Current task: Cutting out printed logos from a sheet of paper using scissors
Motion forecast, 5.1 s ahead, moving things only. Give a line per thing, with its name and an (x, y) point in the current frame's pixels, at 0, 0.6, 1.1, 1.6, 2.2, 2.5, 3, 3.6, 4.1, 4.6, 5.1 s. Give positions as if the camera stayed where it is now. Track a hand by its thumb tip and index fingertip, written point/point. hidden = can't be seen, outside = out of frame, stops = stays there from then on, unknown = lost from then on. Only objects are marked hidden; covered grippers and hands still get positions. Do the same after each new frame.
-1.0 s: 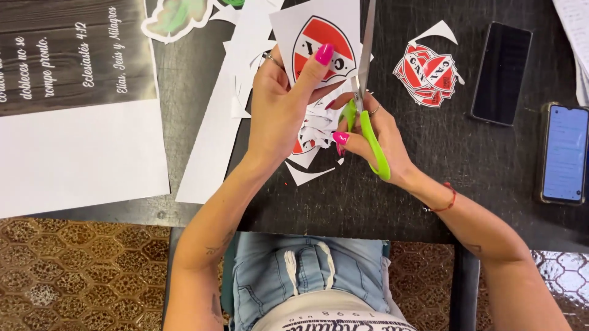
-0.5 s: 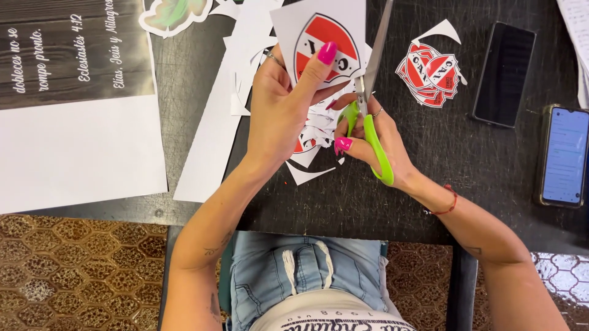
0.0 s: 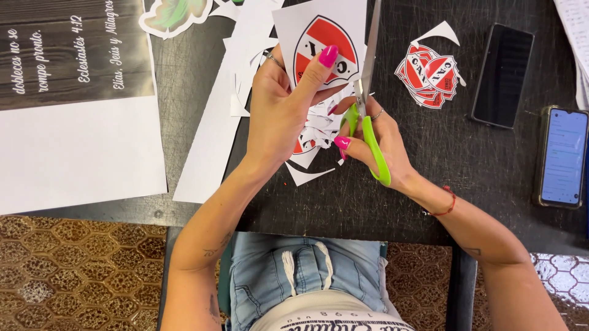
green-handled scissors: (363, 109) (363, 110) (360, 108) (360, 108) (362, 109) (370, 108) (368, 109) (363, 113) (358, 116) (354, 120) (361, 108)
white paper piece with red shield logo: (325, 49) (322, 50) (317, 49) (315, 51) (319, 59) (335, 74) (330, 74) (318, 78) (310, 81) (300, 85) (311, 63)
left hand: (329, 57)/(325, 50) (326, 60)/(321, 51) (324, 58)/(322, 49) (320, 56)/(320, 40) (327, 68)/(328, 54) (344, 78)/(343, 69) (340, 81)/(336, 75) (332, 86)/(323, 89) (319, 89)/(313, 98) (312, 93)/(300, 107) (315, 72)/(298, 74)
right hand: (337, 139)/(337, 114) (339, 137)/(342, 124) (339, 138)/(343, 128) (341, 138)/(343, 132) (341, 144)/(343, 131) (345, 140)/(345, 117) (347, 140)/(348, 126) (344, 144)/(346, 135) (342, 147)/(343, 138) (340, 150)/(342, 144) (342, 140)/(345, 135)

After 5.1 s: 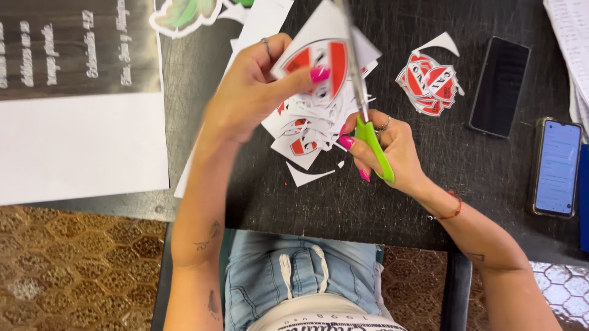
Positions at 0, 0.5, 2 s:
green-handled scissors: (363, 110) (353, 121) (371, 112)
white paper piece with red shield logo: (318, 64) (308, 17) (348, 57)
left hand: (321, 73)/(304, 74) (308, 37)/(303, 29) (345, 70)/(340, 68)
right hand: (344, 141)/(347, 136) (333, 157)/(335, 144) (348, 146)/(348, 129)

